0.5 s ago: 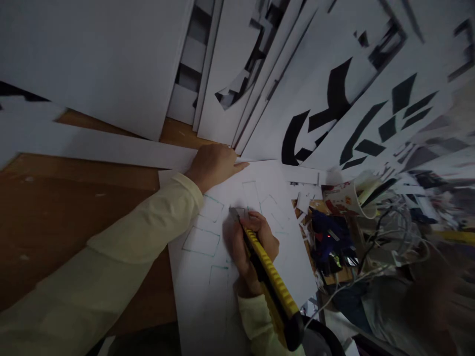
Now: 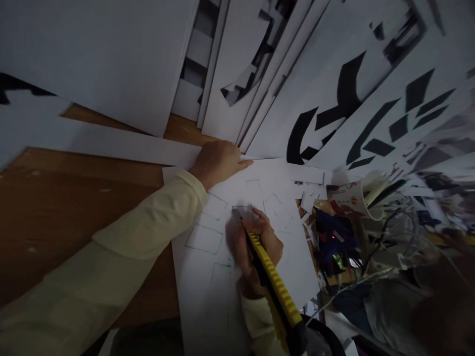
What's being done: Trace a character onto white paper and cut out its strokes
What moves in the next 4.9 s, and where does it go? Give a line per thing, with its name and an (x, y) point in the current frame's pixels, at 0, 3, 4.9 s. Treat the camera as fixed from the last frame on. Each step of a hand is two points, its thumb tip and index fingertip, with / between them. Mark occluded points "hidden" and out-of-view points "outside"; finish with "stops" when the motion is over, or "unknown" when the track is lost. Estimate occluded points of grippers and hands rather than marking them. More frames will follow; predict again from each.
yellow and black utility knife: (275, 284) (283, 278) (298, 289)
right hand: (241, 228)/(241, 231) (243, 226)/(242, 225) (260, 240)/(266, 241)

